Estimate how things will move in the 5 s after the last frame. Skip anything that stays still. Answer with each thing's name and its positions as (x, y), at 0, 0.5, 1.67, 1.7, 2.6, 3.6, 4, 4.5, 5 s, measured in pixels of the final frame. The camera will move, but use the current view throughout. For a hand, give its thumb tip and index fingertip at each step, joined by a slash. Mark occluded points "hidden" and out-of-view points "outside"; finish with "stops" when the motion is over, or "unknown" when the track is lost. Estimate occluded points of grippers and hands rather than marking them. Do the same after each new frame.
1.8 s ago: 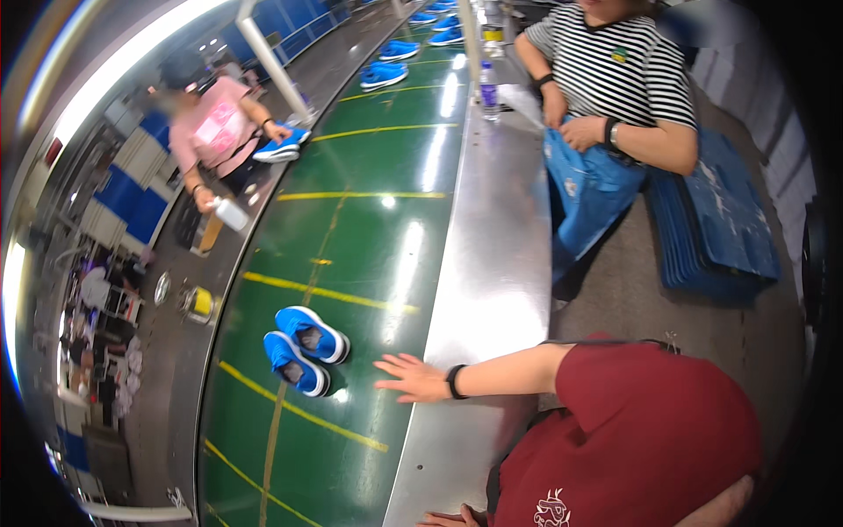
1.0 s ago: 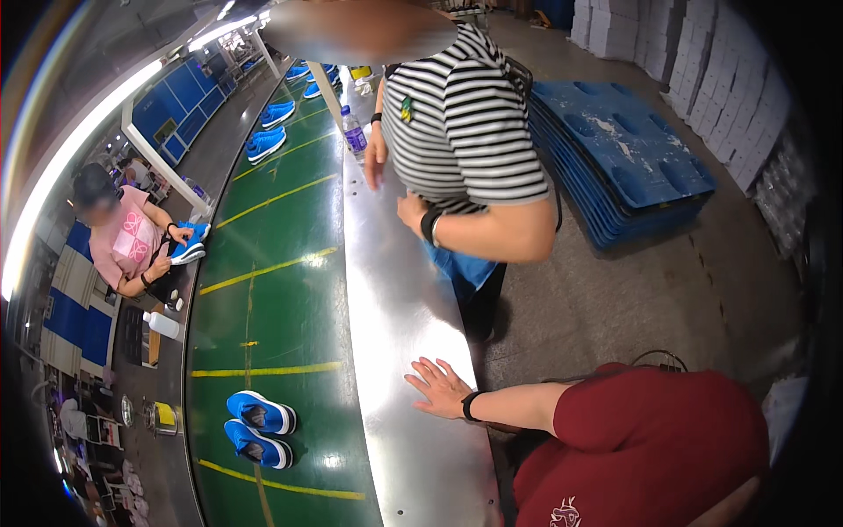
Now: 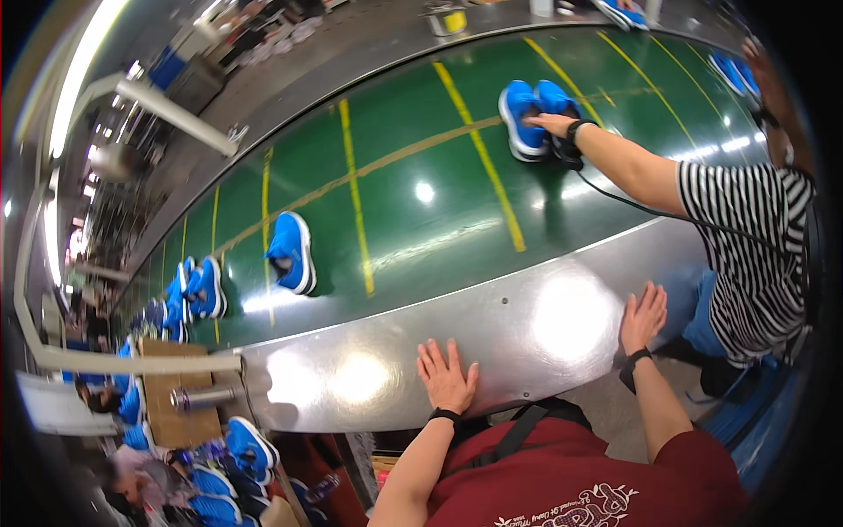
left hand: (472, 364)/(446, 341) (486, 350)/(463, 328) (347, 468)/(338, 466) (343, 466)/(334, 464) (338, 444)/(320, 449) (394, 447)/(394, 445) (396, 449)/(395, 442) (400, 457)/(396, 449) (416, 394)/(391, 371)
right hand: (633, 299)/(651, 284) (645, 275)/(660, 262) (631, 292)/(633, 269) (632, 291)/(634, 268) (606, 287)/(619, 264) (612, 282)/(626, 259) (612, 280)/(625, 255) (588, 312)/(600, 290) (566, 334)/(587, 310)

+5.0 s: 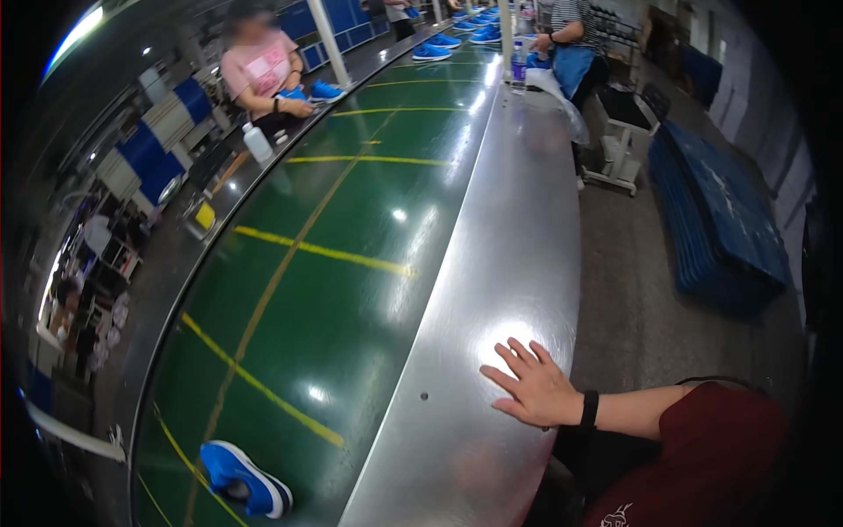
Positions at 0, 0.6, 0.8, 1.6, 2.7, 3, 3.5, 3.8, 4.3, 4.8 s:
blue sneaker with white sole: outside outside outside outside outside outside outside outside outside (237, 482)
left hand: outside (414, 524)/(374, 524) (410, 519)/(373, 520) (410, 487)/(381, 497) (416, 489)/(385, 500) (426, 460)/(387, 476) (450, 458)/(409, 466) outside outside (286, 492)/(244, 465)
right hand: (497, 403)/(489, 367) (482, 411)/(473, 381) (482, 351)/(477, 329) (480, 269)/(494, 244) (484, 266)/(498, 241) (484, 263)/(497, 239) (453, 400)/(427, 386) (462, 412)/(433, 410) (469, 422)/(439, 416) (463, 433)/(432, 427)

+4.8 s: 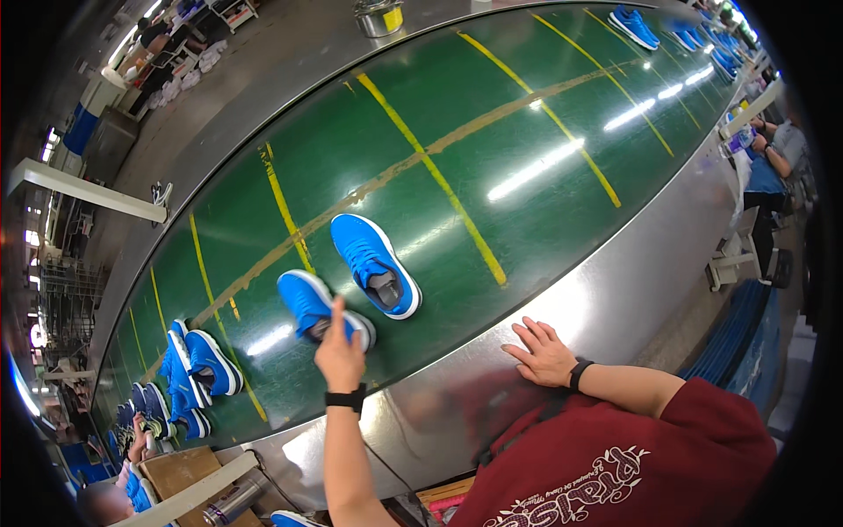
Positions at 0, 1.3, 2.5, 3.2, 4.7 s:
blue sneaker with white sole: (375, 266) (617, 301) (606, 305) (597, 306) (614, 306)
blue sneaker with white sole: (320, 310) (571, 335) (571, 335) (571, 335) (560, 339)
left hand: (357, 331)/(338, 297) (639, 351)/(625, 340) (625, 344)/(615, 340) (625, 345)/(613, 341) (580, 368)/(582, 356)
right hand: (520, 365)/(507, 346) (626, 299)/(617, 285) (624, 314)/(594, 293) (625, 265)/(612, 242) (585, 349)/(574, 335)

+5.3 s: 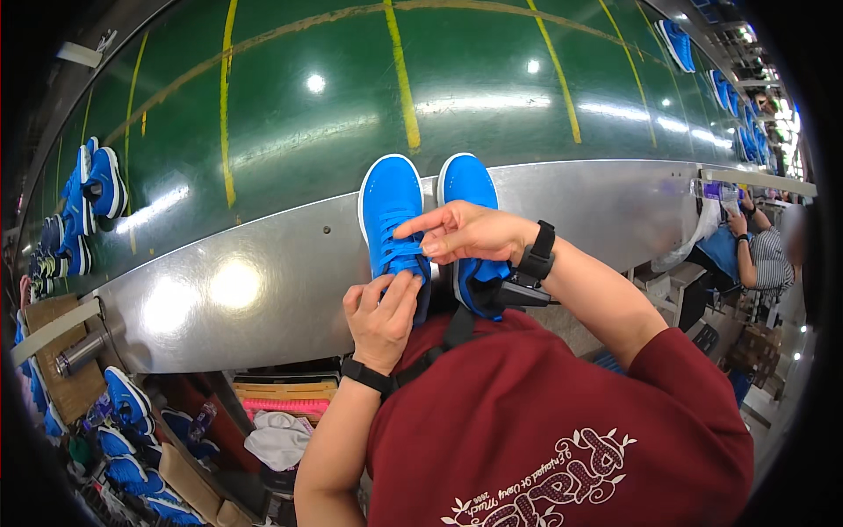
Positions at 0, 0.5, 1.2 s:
left hand: (409, 294)/(416, 279) (400, 301)/(369, 261) (394, 299)/(355, 249)
right hand: (425, 250)/(398, 236) (432, 277)/(425, 225) (461, 320)/(462, 298)

